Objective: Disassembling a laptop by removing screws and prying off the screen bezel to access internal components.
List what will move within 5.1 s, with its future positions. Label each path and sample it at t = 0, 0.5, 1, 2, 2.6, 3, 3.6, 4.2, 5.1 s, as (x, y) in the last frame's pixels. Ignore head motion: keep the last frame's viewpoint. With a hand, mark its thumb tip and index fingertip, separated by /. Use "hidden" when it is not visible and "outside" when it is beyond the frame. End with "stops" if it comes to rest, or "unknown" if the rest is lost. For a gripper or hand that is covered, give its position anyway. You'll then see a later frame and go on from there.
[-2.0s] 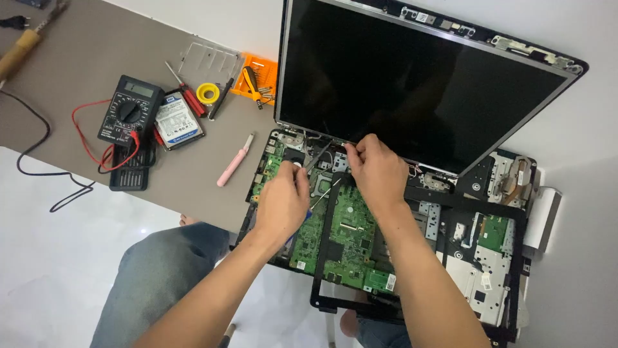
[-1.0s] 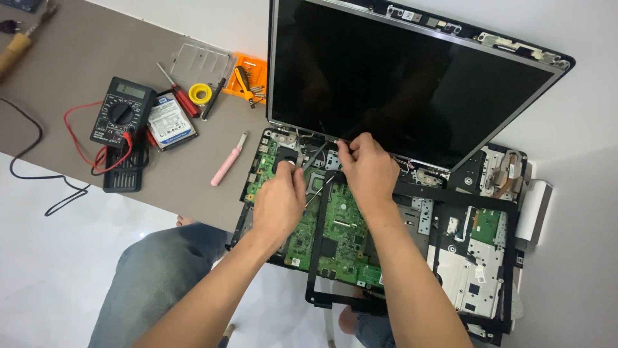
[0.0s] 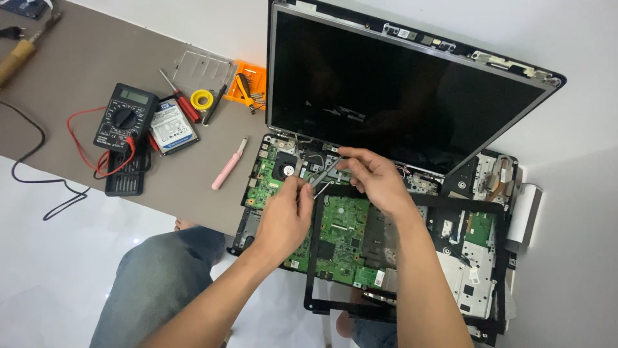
thin dark gray precision screwdriver: (323, 173) (325, 175) (328, 178) (318, 185) (309, 180) (308, 165) stops
left hand: (306, 187)/(310, 197) (304, 186)/(308, 195) (307, 190)/(307, 198) (297, 191)/(305, 210) (294, 183)/(308, 203) (289, 176)/(301, 189) (294, 173)/(303, 186) stops
right hand: (352, 160)/(341, 151) (352, 157)/(343, 160) (352, 161)/(341, 163) (349, 165)/(334, 166) (351, 164)/(339, 157) (346, 167)/(332, 150) (341, 172)/(328, 149) (348, 154)/(353, 149) (341, 150)/(352, 155)

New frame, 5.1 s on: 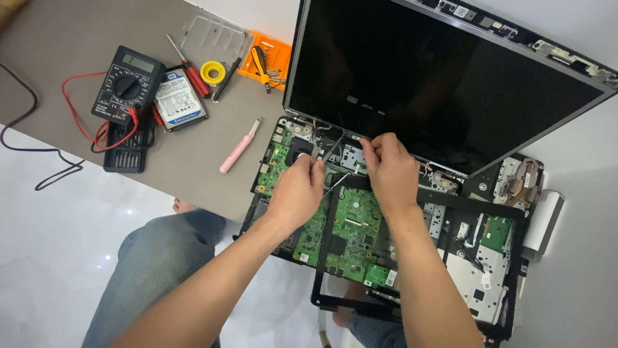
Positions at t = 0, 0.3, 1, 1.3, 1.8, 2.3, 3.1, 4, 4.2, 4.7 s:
left hand: (315, 162)/(319, 177) (320, 166)/(318, 169) (330, 167)/(319, 161) (326, 159)/(324, 169) (327, 160)/(327, 172) (339, 156)/(325, 156) (330, 153)/(327, 167) (329, 155)/(327, 164) (337, 154)/(323, 159) (339, 153)/(333, 170)

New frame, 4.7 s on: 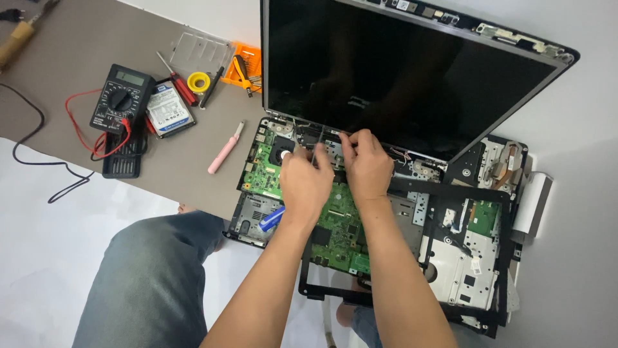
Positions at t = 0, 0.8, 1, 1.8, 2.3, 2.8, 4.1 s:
thin dark gray precision screwdriver: (318, 146) (316, 147) (318, 142) (319, 145) (321, 142) (322, 142) (157, 105)
left hand: (320, 149)/(316, 166) (316, 155)/(309, 157) (309, 150)/(310, 161) (316, 150)/(315, 157) (311, 151)/(312, 157) (318, 152)/(313, 157) (141, 105)/(143, 107)

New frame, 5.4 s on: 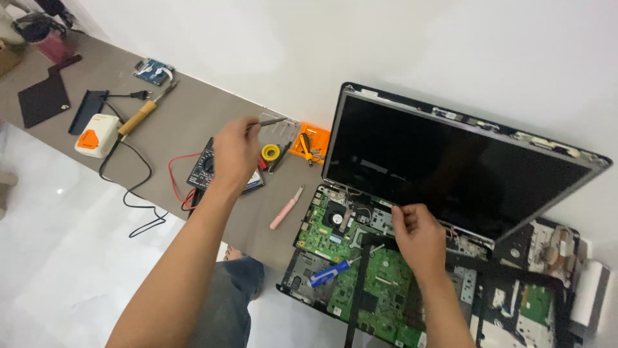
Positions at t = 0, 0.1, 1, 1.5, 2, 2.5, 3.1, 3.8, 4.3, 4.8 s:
thin dark gray precision screwdriver: (268, 122) (263, 129) (273, 132) (306, 187) (377, 269) (372, 276) (360, 272) (352, 270) (352, 271) (355, 285)
left hand: (257, 128)/(256, 122) (246, 137)/(247, 129) (267, 136)/(266, 132) (285, 201)/(287, 188) (361, 286)/(366, 274) (357, 289)/(363, 278) (339, 278)/(345, 268) (330, 272)/(340, 264) (330, 270)/(338, 264) (335, 295)/(335, 298)
right hand: (396, 208)/(402, 215) (397, 210)/(400, 212) (398, 290)/(408, 272) (385, 272)/(373, 259) (403, 278)/(390, 257) (399, 279)/(390, 273) (392, 280)/(385, 273) (387, 279)/(377, 278) (385, 282)/(375, 278) (388, 285)/(378, 278)

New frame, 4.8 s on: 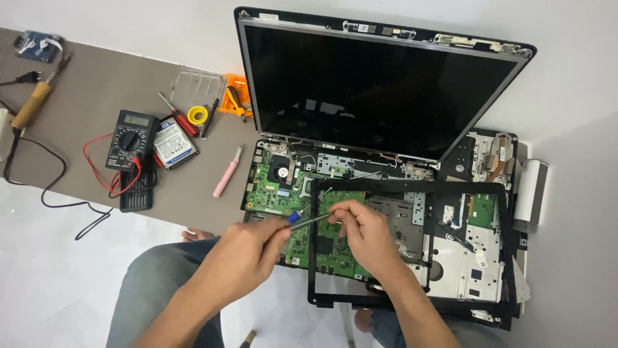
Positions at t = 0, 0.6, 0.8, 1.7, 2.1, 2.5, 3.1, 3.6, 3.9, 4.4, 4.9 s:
thin dark gray precision screwdriver: (306, 222) (331, 198) (352, 191) (359, 178) (361, 178) (362, 177) (361, 176) (363, 174) stops
left hand: (283, 236)/(286, 239) (322, 224)/(320, 228) (342, 207)/(342, 216) (350, 195)/(348, 204) (350, 196)/(349, 205) (350, 195)/(349, 204) (354, 190)/(354, 203) (353, 186)/(359, 198) (369, 180)/(367, 196) (361, 177)/(367, 192) (353, 182)/(364, 193)
right hand: (341, 216)/(330, 212) (376, 184)/(381, 160) (369, 180)/(382, 159) (360, 187)/(377, 160) (361, 187)/(377, 159) (360, 187)/(377, 159) (368, 185)/(375, 161) (369, 184)/(376, 162) (370, 189)/(376, 161) stops

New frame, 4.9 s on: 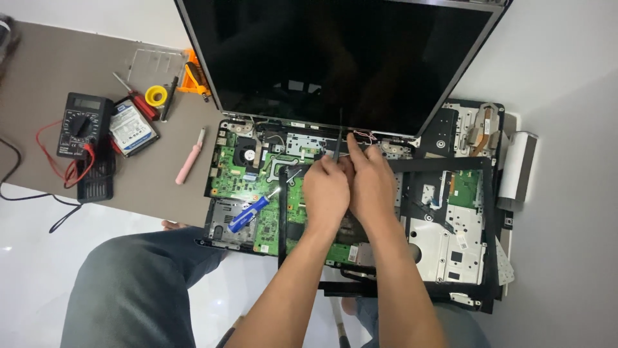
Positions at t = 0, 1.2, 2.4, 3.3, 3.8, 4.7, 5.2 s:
left hand: (323, 159)/(338, 170) (339, 160)/(324, 154) (336, 159)/(327, 153) (338, 162)/(330, 160) (337, 157)/(332, 155) (338, 169)/(334, 173) (332, 162)/(328, 164)
right hand: (345, 167)/(350, 135) (339, 173)/(347, 139) (341, 176)/(347, 138) (351, 145)/(348, 167) (343, 152)/(343, 163) (348, 150)/(342, 163) (349, 147)/(343, 160)

